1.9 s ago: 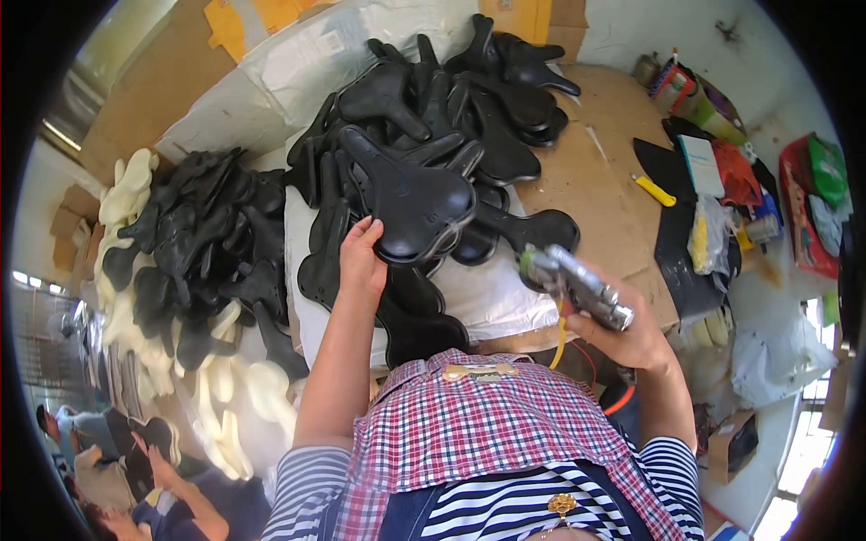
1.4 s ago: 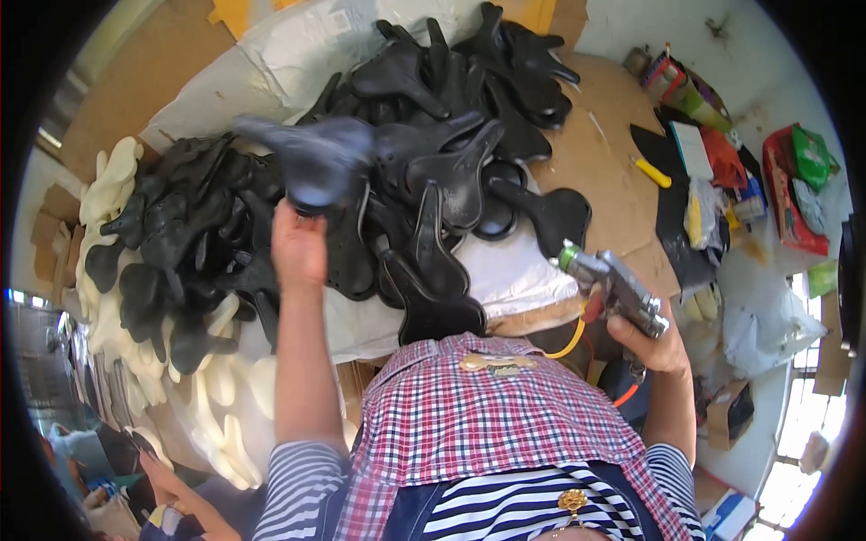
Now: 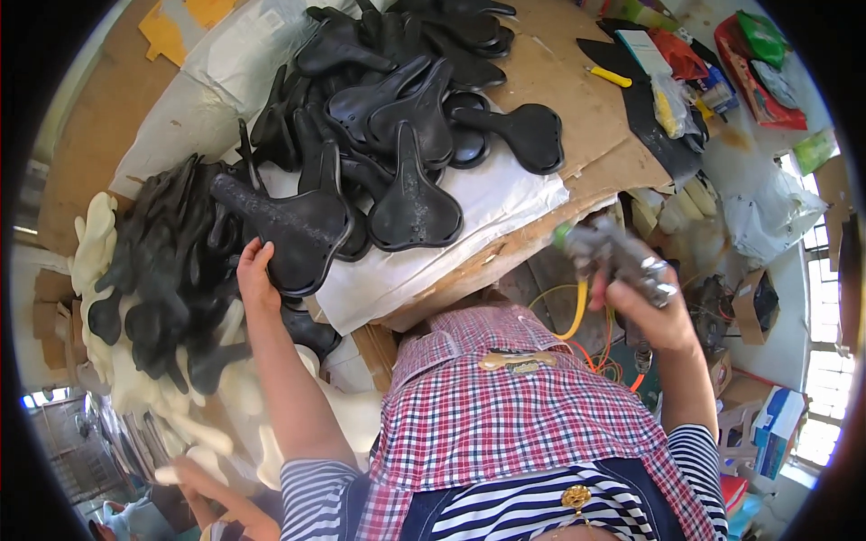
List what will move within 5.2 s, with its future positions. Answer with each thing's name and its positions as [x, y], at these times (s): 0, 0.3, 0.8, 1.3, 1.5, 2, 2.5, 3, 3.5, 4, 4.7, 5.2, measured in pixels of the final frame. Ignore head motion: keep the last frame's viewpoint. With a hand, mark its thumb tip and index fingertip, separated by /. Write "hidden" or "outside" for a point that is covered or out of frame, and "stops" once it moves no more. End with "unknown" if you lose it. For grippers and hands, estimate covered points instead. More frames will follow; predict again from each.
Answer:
metal spray gun: [620, 257] [627, 266] [548, 187] [451, 167] [411, 158] [348, 151] [381, 175] [349, 165] [381, 218] [443, 277] [410, 216] [358, 175]
black saddle shell: [295, 227] [400, 199] [162, 172] hidden hidden hidden hidden hidden hidden hidden hidden hidden
black saddle shell: [413, 206] [387, 231] [177, 169] hidden hidden hidden hidden hidden hidden hidden hidden hidden
black saddle shell: hidden hidden [259, 138] [262, 167] [149, 179] hidden hidden hidden hidden hidden hidden hidden
black saddle shell: hidden hidden hidden [285, 148] [285, 148] [285, 148] [303, 137] [273, 136] [239, 183] hidden hidden hidden
black saddle shell: [323, 220] [323, 220] [323, 220] [323, 220] [323, 220] [323, 220] [323, 220] [323, 220] [323, 220] [323, 206] [141, 183] hidden
left hand: [274, 244]/[267, 234] [372, 215]/[367, 196] [183, 212]/[171, 211] [261, 185]/[255, 184] [158, 193]/[165, 194] [278, 171]/[283, 174] [267, 173]/[284, 176] [264, 171]/[263, 171] [225, 226]/[223, 220] [307, 228]/[305, 217] [207, 169]/[213, 164] [252, 162]/[253, 164]
right hand: [612, 292]/[600, 243] [628, 299]/[614, 243] [546, 214]/[538, 178] [442, 196]/[447, 158] [402, 183]/[412, 148] [342, 187]/[345, 139] [373, 223]/[374, 160] [345, 205]/[337, 148] [378, 267]/[371, 199] [433, 318]/[432, 256] [396, 257]/[409, 200] [343, 213]/[355, 162]

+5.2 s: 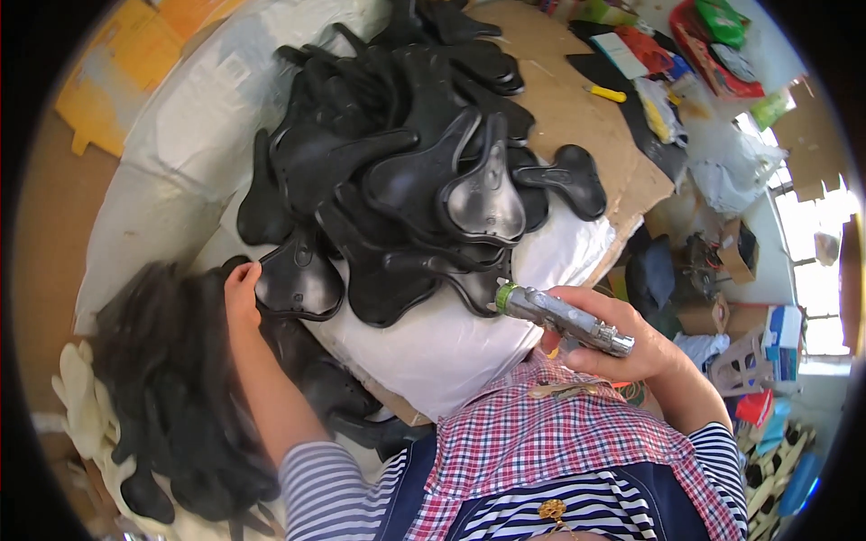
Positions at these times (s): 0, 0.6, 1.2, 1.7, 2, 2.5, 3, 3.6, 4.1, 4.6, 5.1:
metal spray gun: [564, 318] [567, 334] [623, 288] [722, 302] [709, 310] [742, 281] [741, 236] [729, 227] [702, 227] [697, 259] [699, 244]
black saddle shell: [298, 277] [263, 325] hidden hidden hidden hidden hidden hidden hidden hidden hidden
black saddle shell: [325, 162] [325, 162] [303, 125] [366, 181] [347, 213] [494, 211] [506, 229] [598, 199] [221, 304] hidden hidden
black saddle shell: [483, 200] [483, 200] [483, 200] [483, 200] [483, 200] [493, 175] [489, 209] [592, 175] hidden hidden hidden
black saddle shell: [570, 179] [570, 179] [570, 179] [570, 179] [570, 179] [570, 179] [570, 179] [551, 166] hidden hidden hidden
black saddle shell: [410, 183] [410, 183] [410, 183] [410, 183] [410, 183] [410, 183] [410, 183] [410, 183] [410, 183] [434, 204] [406, 197]
left hand: [257, 264]/[258, 265] [232, 348]/[233, 339] [258, 156]/[250, 160] [297, 185]/[285, 183] [263, 221]/[249, 216] [436, 186]/[425, 174] [426, 244]/[408, 231] [567, 194]/[549, 187] [233, 289]/[232, 281] [400, 202]/[382, 192] [370, 212]/[357, 208]
right hand: [566, 366]/[546, 299] [582, 370]/[546, 310] [628, 338]/[608, 269] [724, 356]/[713, 275] [710, 339]/[699, 296] [746, 309]/[733, 267] [749, 259]/[732, 224] [737, 247]/[718, 219] [710, 248]/[691, 216] [706, 292]/[683, 242] [704, 281]/[683, 226]

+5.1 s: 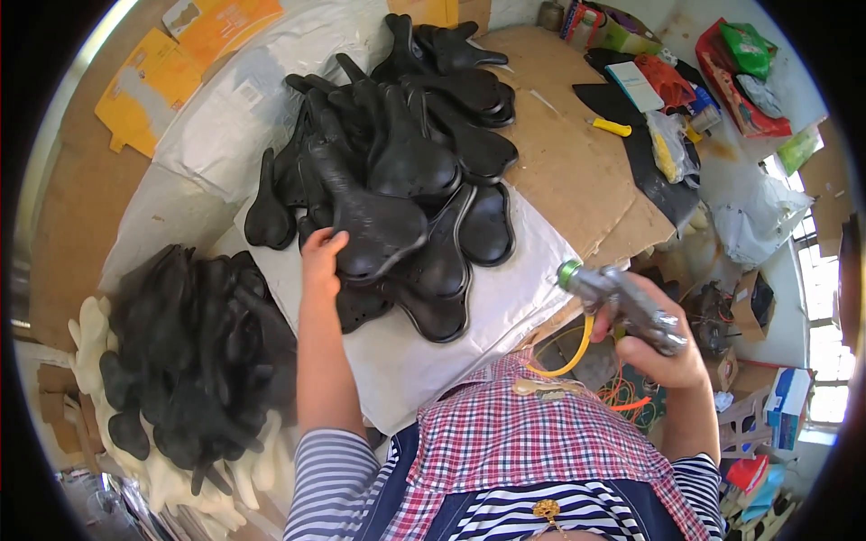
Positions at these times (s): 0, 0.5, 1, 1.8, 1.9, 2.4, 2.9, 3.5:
metal spray gun: [621, 302] [622, 277] [635, 282] [680, 253] [682, 233] [682, 206] [667, 227] [675, 185]
black saddle shell: [372, 223] [389, 153] [416, 173] [397, 149] [406, 149] [396, 170] [450, 121] [288, 147]
black saddle shell: [410, 162] [420, 178] [433, 206] [412, 189] [421, 184] [436, 202] [494, 149] [373, 152]
left hand: [342, 232]/[335, 227] [365, 165]/[359, 153] [402, 196]/[388, 181] [380, 168]/[371, 149] [391, 166]/[380, 150] [380, 195]/[368, 177] [451, 144]/[448, 141] [305, 187]/[290, 161]
right hand: [617, 346]/[607, 279] [626, 312]/[616, 255] [636, 318]/[627, 264] [678, 278]/[668, 248] [682, 255]/[672, 235] [685, 223]/[672, 213] [673, 247]/[655, 219] [676, 213]/[656, 190]

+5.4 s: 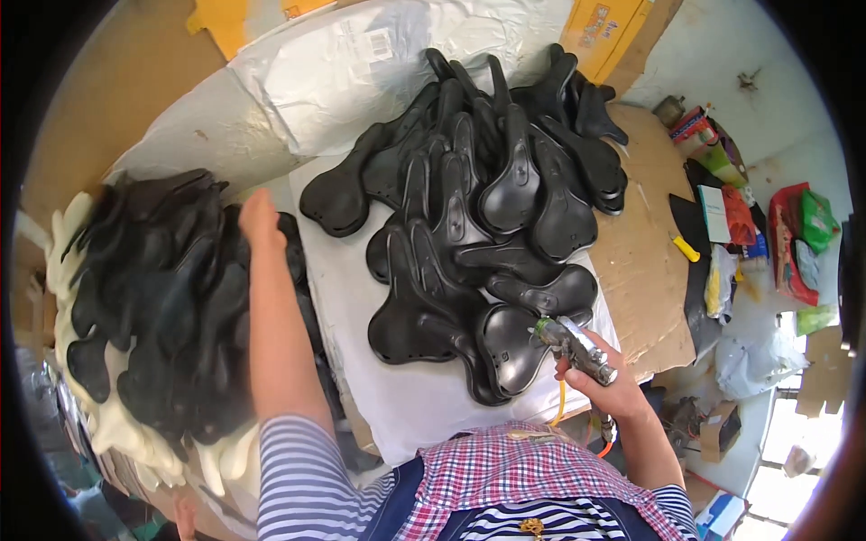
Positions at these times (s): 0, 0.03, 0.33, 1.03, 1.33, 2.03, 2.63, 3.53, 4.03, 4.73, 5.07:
metal spray gun: [575, 348] [574, 347] [586, 332] [631, 438] [650, 467] [698, 455] [716, 454] [739, 431] [740, 430] [720, 449] [699, 466]
black saddle shell: [336, 196] [336, 196] [356, 194] [331, 287] [368, 314] [401, 429] [523, 355] [572, 333] [584, 319] [540, 391] hidden
black saddle shell: [555, 292] [555, 292] [555, 292] [555, 292] [555, 292] [555, 292] [555, 292] [545, 288] [561, 275] [443, 327] hidden
left hand: [250, 193]/[251, 193] [269, 190]/[269, 192] [310, 195]/[305, 201] [319, 322]/[305, 317] [354, 345]/[336, 336] [389, 446]/[353, 424] [480, 368]/[462, 351] [539, 326]/[533, 311] [559, 311]/[555, 295] [409, 359]/[402, 338] [420, 363]/[408, 355]
right hand: [571, 376]/[572, 333] [568, 375]/[570, 333] [575, 367]/[578, 317] [622, 486]/[627, 409] [641, 504]/[645, 444] [690, 481]/[690, 444] [714, 475]/[713, 437] [736, 455]/[737, 416] [735, 454]/[735, 415] [717, 473]/[718, 432] [695, 491]/[694, 453]

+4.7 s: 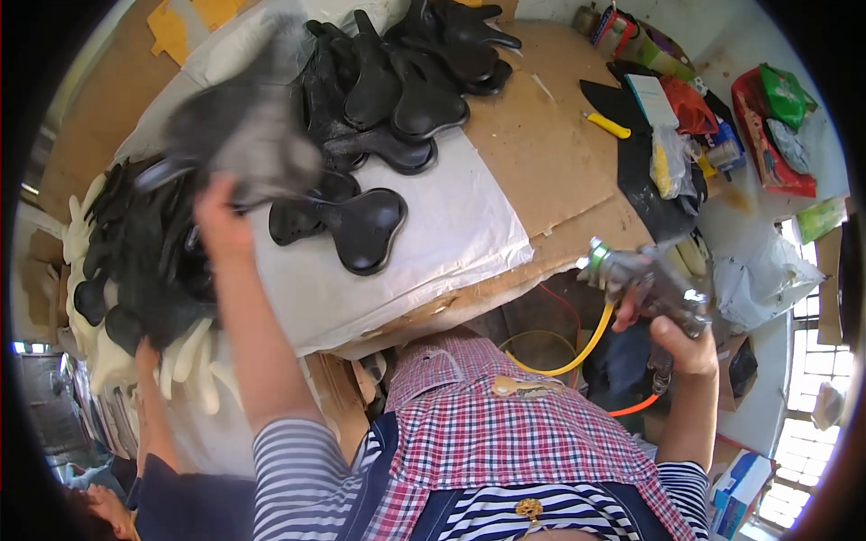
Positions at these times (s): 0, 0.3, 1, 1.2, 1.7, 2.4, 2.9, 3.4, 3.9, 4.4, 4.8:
metal spray gun: [649, 283] [581, 285] [453, 219] [416, 279] [397, 222] [542, 232] [565, 185] [615, 143] [571, 98] [537, 133] [513, 120]
black saddle shell: [363, 225] [363, 225] [195, 248] [222, 210] [246, 214] [292, 190] [297, 112] [436, 80] [304, 68] [364, 46] hidden
black saddle shell: [291, 219] [291, 219] [291, 219] [291, 219] [268, 246] [309, 226] [322, 154] [430, 122] [325, 122] [363, 79] [112, 102]
left hand: [236, 181]/[238, 172] [320, 253]/[314, 249] [195, 271]/[192, 257] [227, 226]/[229, 211] [255, 238]/[254, 221] [299, 218]/[302, 206] [306, 152]/[315, 137] [413, 110]/[412, 107] [281, 130]/[282, 117] [351, 86]/[350, 84] [65, 142]/[69, 147]
right hand: [657, 327]/[637, 257] [592, 342]/[564, 265] [429, 277]/[432, 228] [411, 327]/[414, 261] [366, 277]/[402, 213] [509, 257]/[524, 246] [553, 207]/[554, 200] [615, 165]/[606, 141] [568, 113]/[560, 97] [535, 149]/[531, 134] [517, 135]/[503, 130]

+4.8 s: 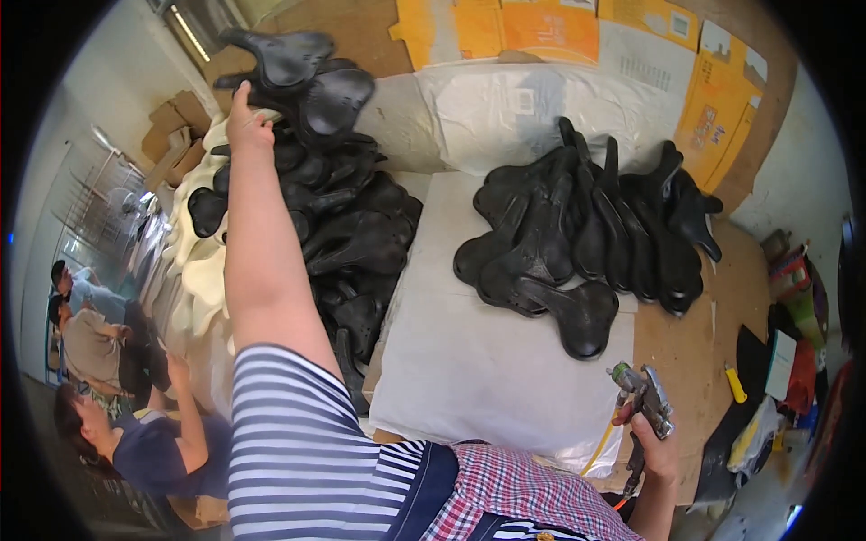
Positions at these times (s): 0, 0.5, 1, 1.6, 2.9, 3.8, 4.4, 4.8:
metal spray gun: [644, 395] [659, 424] [656, 444] [626, 405] [533, 389] [556, 389] [576, 385] [568, 398]
black saddle shell: [578, 314] [578, 314] [562, 300] [437, 280] [478, 244] [496, 237] [483, 223] [517, 231]
black saddle shell: [511, 277] [511, 277] [511, 277] [511, 277] [472, 259] [484, 254] [476, 240] [488, 243]
left hand: [265, 92]/[267, 98] [546, 322]/[537, 318] [539, 305]/[532, 292] [411, 280]/[414, 265] [463, 240]/[474, 232] [481, 236]/[491, 226] [465, 230]/[481, 214] [491, 229]/[496, 216]
right hand: [635, 415]/[634, 391] [643, 444]/[657, 409] [637, 465]/[656, 429] [601, 427]/[615, 394] [504, 409]/[536, 376] [534, 408]/[558, 382] [553, 399]/[566, 385] [541, 413]/[561, 393]

